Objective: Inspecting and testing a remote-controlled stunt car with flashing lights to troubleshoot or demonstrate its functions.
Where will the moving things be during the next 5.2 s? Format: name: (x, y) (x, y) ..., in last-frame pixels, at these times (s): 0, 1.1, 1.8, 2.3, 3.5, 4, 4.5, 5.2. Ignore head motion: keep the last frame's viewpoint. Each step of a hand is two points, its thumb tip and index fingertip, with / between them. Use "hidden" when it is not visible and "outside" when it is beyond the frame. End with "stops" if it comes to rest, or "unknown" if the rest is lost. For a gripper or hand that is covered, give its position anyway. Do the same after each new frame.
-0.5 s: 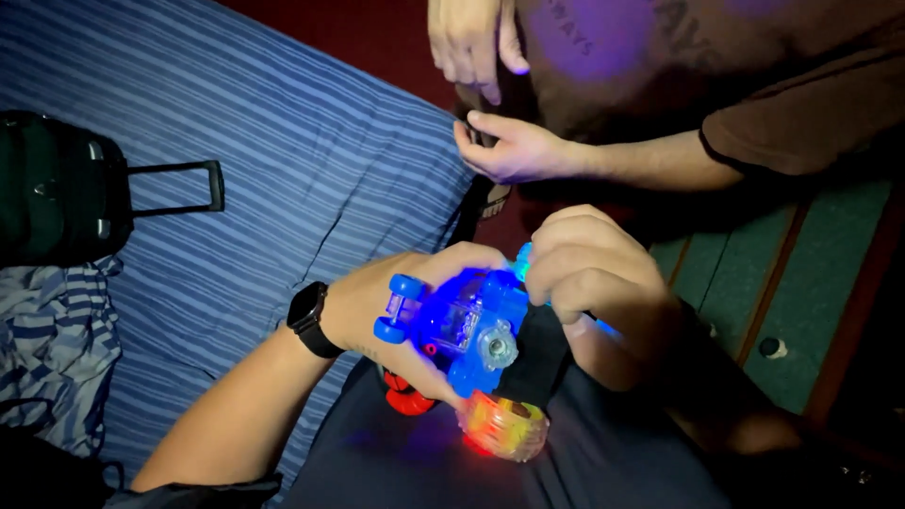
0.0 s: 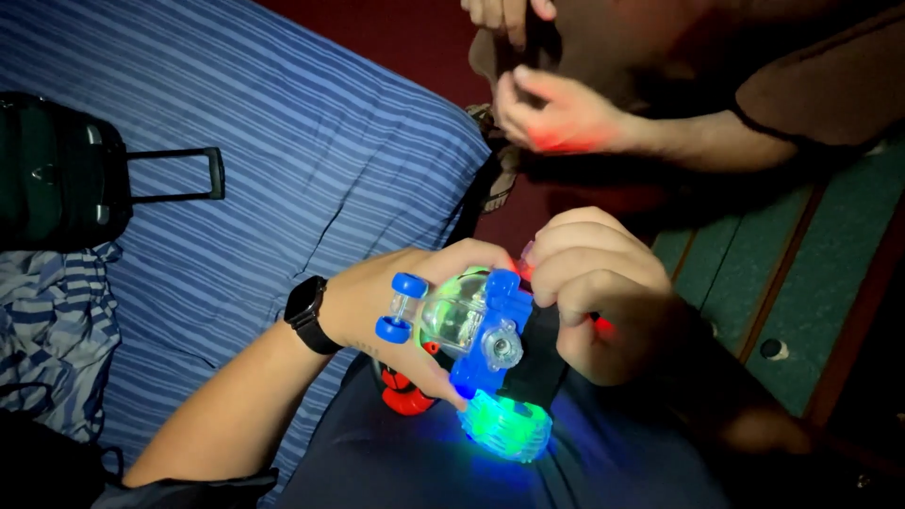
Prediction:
light-up toy stunt car: (488, 339) (498, 307) (497, 306) (501, 295) (495, 315) (445, 309) (423, 306) (430, 311)
left hand: (461, 410)/(515, 276) (475, 375)/(522, 234) (473, 380)/(517, 235) (480, 367)/(521, 228) (474, 389)/(509, 229) (415, 392)/(449, 225) (392, 384)/(412, 237) (410, 369)/(433, 259)
right hand: (569, 296)/(573, 317) (574, 247)/(556, 225) (563, 321)/(570, 322) (556, 321)/(548, 292) (557, 346)/(560, 308) (546, 350)/(558, 287) (481, 256)/(492, 191) (510, 273)/(517, 224)

